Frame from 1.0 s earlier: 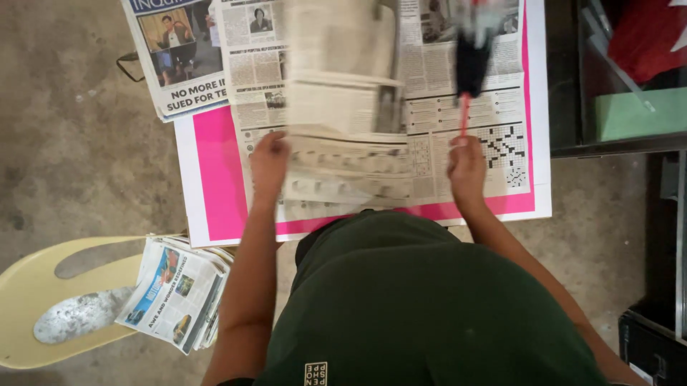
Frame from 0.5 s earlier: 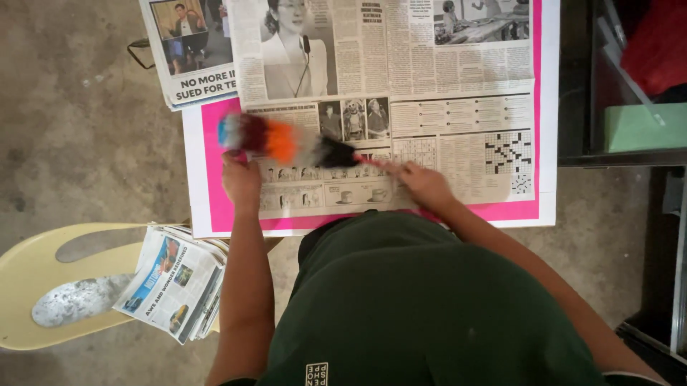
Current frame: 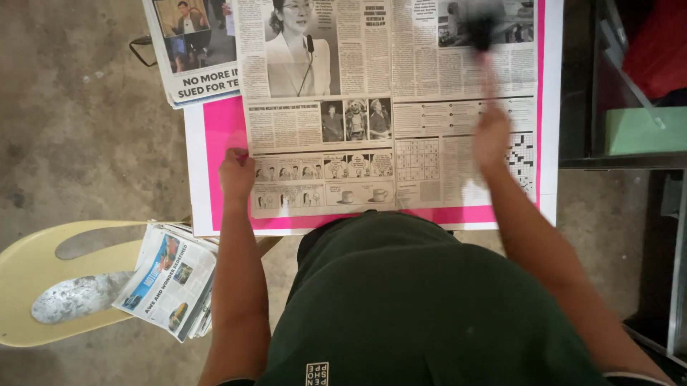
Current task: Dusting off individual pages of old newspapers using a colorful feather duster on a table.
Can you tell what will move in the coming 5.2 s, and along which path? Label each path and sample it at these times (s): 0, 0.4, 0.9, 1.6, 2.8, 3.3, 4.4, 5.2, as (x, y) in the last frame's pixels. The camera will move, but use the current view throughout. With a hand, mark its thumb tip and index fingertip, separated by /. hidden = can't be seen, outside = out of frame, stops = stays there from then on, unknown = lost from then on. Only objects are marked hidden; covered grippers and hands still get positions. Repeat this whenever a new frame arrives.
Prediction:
colorful feather duster: (481, 19) (422, 29) (347, 183) (452, 120) (376, 41) (403, 54) (409, 138) (469, 42)
newspaper with blue ship photo on front page: (389, 91) (390, 95) (392, 109) (393, 104) (333, 103) (315, 109) (320, 113) (325, 104)
left hand: (250, 159)/(243, 153) (258, 157)/(246, 155) (253, 156)/(244, 153) (260, 153)/(246, 150) (370, 142)/(353, 110) (264, 150)/(256, 154) (262, 161)/(246, 154) (271, 111)/(270, 99)
right hand: (488, 116)/(482, 115) (466, 124)/(465, 104) (451, 213)/(448, 214) (509, 197)/(504, 180) (393, 173)/(392, 161) (452, 150)/(447, 146) (486, 191)/(484, 189) (497, 145)/(494, 127)

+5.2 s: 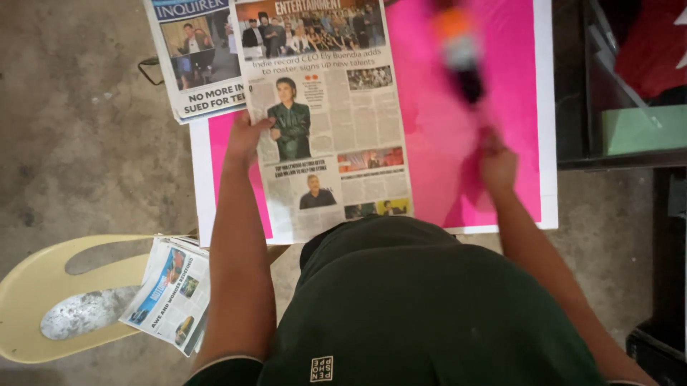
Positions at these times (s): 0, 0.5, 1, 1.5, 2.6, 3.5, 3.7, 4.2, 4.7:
colorful feather duster: (459, 51) (409, 66) (502, 83) (522, 67) (552, 80) (439, 114) (537, 88) (507, 86) (490, 24)
newspaper with blue ship photo on front page: (324, 113) (343, 85) (364, 106) (371, 106) (433, 136) (459, 125) (450, 128) (457, 133) (397, 117)
left hand: (272, 120)/(271, 109) (298, 113)/(292, 105) (302, 132)/(300, 122) (296, 120)/(292, 112) (358, 156)/(360, 146) (381, 152)/(383, 131) (371, 150)/(367, 139) (381, 168)/(376, 139) (351, 183)/(345, 165)
right hand: (490, 148)/(487, 131) (455, 166)/(451, 149) (518, 183)/(522, 164) (518, 162)/(518, 150) (542, 175)/(546, 168) (498, 188)/(495, 172) (539, 183)/(544, 161) (515, 178)/(520, 161) (479, 137)/(478, 141)

